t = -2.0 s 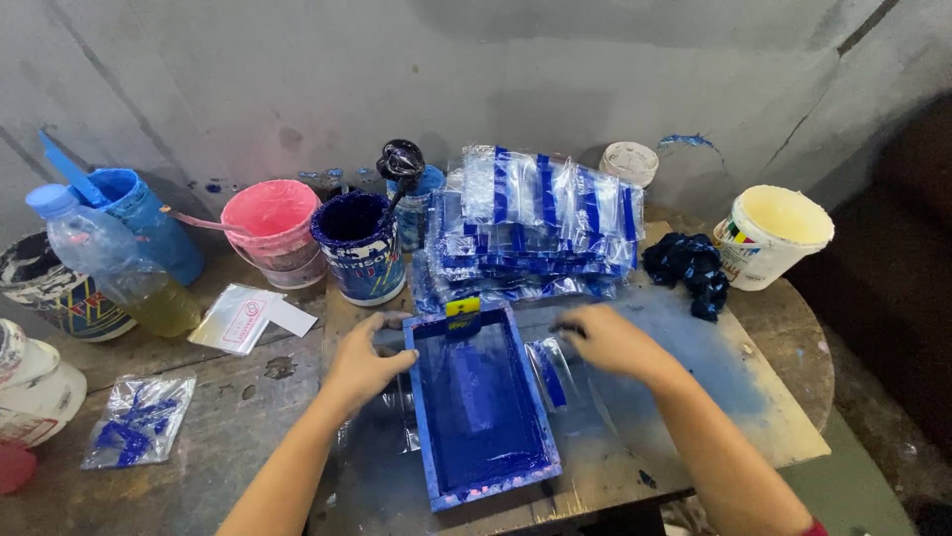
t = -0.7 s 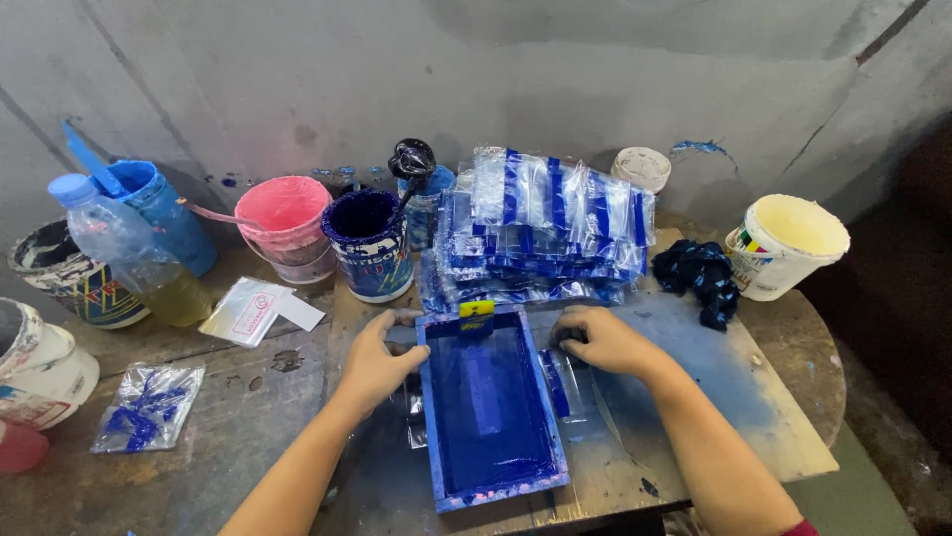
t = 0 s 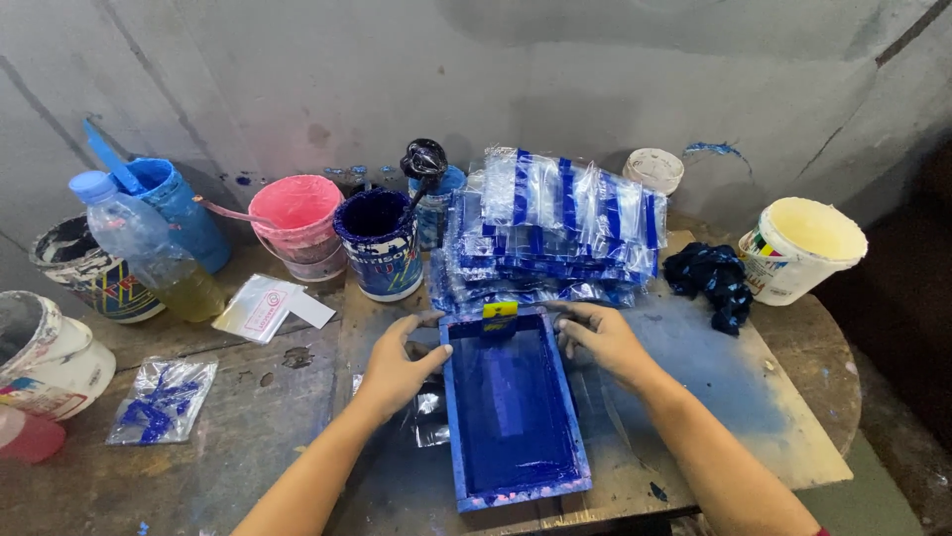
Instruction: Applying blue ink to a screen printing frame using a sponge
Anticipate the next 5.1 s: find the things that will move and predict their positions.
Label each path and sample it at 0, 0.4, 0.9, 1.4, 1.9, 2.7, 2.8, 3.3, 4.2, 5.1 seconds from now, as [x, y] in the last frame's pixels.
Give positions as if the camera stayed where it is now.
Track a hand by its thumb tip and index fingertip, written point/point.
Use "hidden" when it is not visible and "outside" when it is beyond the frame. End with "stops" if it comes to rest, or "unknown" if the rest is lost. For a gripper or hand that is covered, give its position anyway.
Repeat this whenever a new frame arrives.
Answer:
blue screen printing frame: [512, 405] [516, 424] [511, 398] stops
yellow sponge squeegee: [500, 313] [500, 313] [500, 313] [500, 313] [500, 313] [500, 313] [500, 313] [500, 313] [450, 336] [482, 473]
left hand: [449, 347]/[439, 316] [452, 360]/[443, 330] [451, 338]/[433, 316] [452, 340]/[436, 315] [453, 349]/[438, 318] [452, 350]/[430, 326] [452, 353]/[431, 328] [453, 372]/[433, 321] [460, 441]/[447, 330] [461, 442]/[447, 335]
right hand: [561, 326]/[551, 306] [564, 328]/[552, 313] [559, 326]/[552, 293] [562, 324]/[553, 297] [560, 328]/[552, 303] [572, 322]/[561, 298] [575, 323]/[563, 299] [570, 327]/[558, 311] [508, 313]/[494, 307] [550, 465]/[529, 444]

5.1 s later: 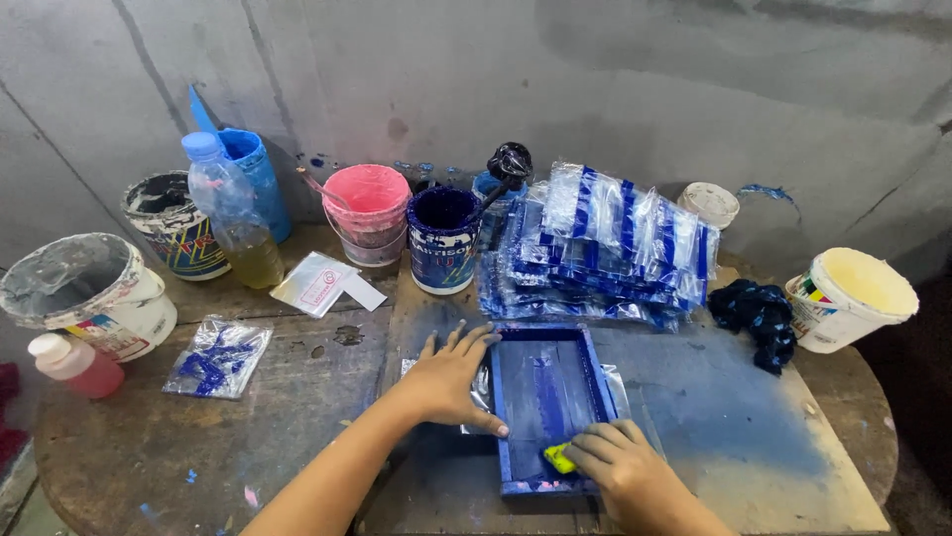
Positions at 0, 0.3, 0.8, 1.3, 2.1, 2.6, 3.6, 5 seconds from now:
yellow sponge squeegee: [561, 457] [568, 352] [576, 422] [562, 461] [556, 454] [553, 330] [551, 353] [514, 361]
right hand: [583, 476]/[565, 452] [585, 356]/[580, 354] [606, 435]/[583, 411] [580, 477]/[569, 459] [581, 474]/[562, 455] [565, 329]/[559, 328] [564, 358]/[552, 351] [536, 360]/[520, 359]

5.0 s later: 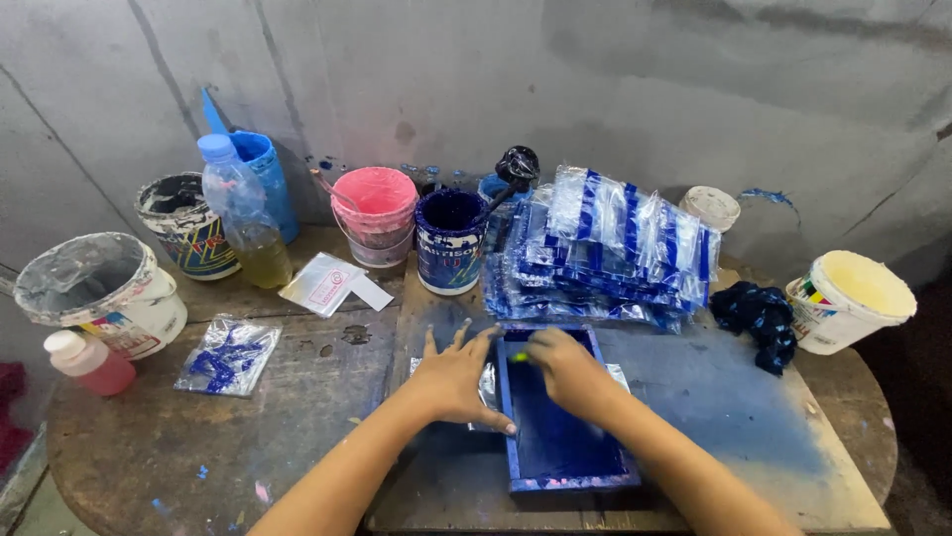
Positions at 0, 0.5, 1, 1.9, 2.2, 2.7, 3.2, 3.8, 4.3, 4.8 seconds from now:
yellow sponge squeegee: [519, 359] [544, 469] [549, 337] [568, 464] [563, 340] [572, 425] [580, 373] [582, 414] [554, 454] [545, 375]
left hand: [520, 433]/[498, 332] [517, 433]/[495, 334] [518, 458]/[501, 344] [524, 477]/[503, 361] [525, 474]/[504, 358] [521, 465]/[500, 360] [522, 449]/[497, 375] [517, 449]/[498, 347] stops
right hand: [541, 358]/[525, 358] [575, 468]/[544, 459] [563, 340]/[552, 333] [599, 463]/[565, 458] [581, 342]/[567, 332] [612, 431]/[575, 420] [600, 377]/[591, 382] [614, 419]/[591, 412] [572, 462]/[560, 455] [563, 385]/[548, 372]

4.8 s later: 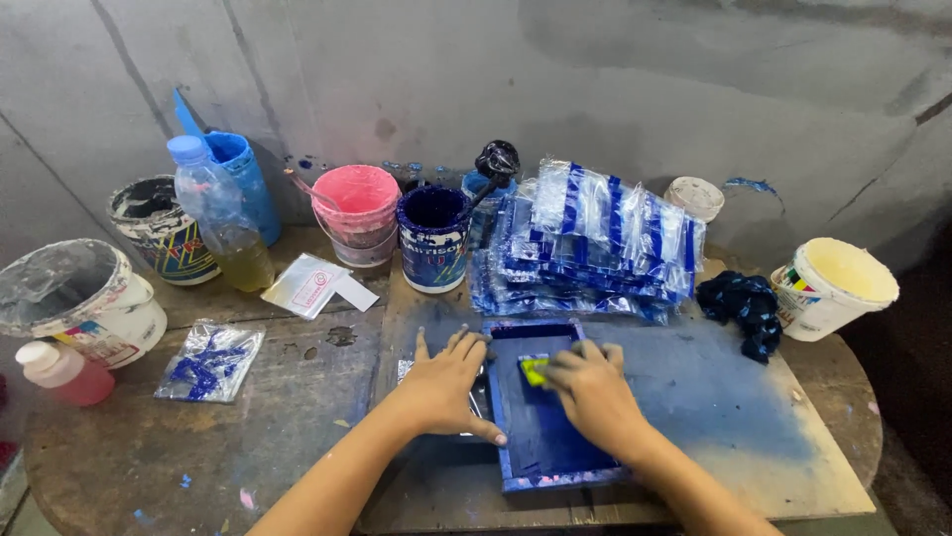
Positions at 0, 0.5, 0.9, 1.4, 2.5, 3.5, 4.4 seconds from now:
yellow sponge squeegee: [534, 371] [565, 388] [539, 324] [543, 376] [523, 352] [504, 318] [536, 324]
left hand: [504, 446]/[486, 344] [505, 446]/[486, 344] [504, 435]/[485, 341] [507, 426]/[491, 351] [511, 411]/[488, 341] [505, 410]/[483, 323] [503, 417]/[485, 368]
right hand: [552, 381]/[536, 368] [588, 396]/[568, 382] [557, 326]/[546, 322] [569, 376]/[555, 377] [546, 356]/[536, 357] [521, 318]/[509, 313] [552, 327]/[543, 324]

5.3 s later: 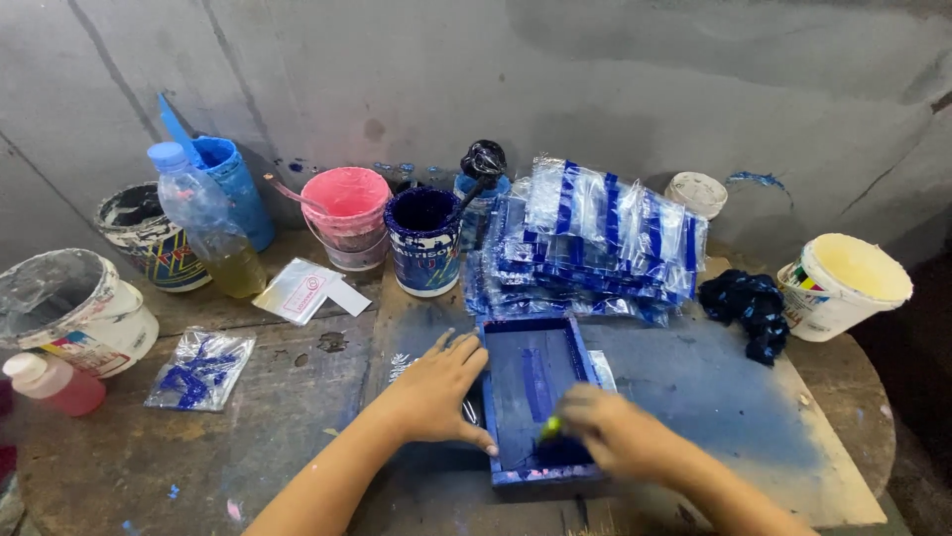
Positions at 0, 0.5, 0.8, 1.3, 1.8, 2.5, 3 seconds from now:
yellow sponge squeegee: [550, 429] [546, 338] [567, 427] [567, 389] [549, 335] [558, 376] [569, 425]
left hand: [496, 461]/[484, 368] [493, 453]/[486, 357] [494, 454]/[482, 362] [491, 450]/[488, 347] [532, 386]/[521, 317] [505, 432]/[499, 320] [494, 429]/[500, 317]
right hand: [583, 426]/[553, 436] [569, 340]/[549, 336] [595, 426]/[566, 418] [586, 394]/[569, 389] [560, 339]/[553, 335] [571, 376]/[560, 383] [589, 418]/[561, 431]

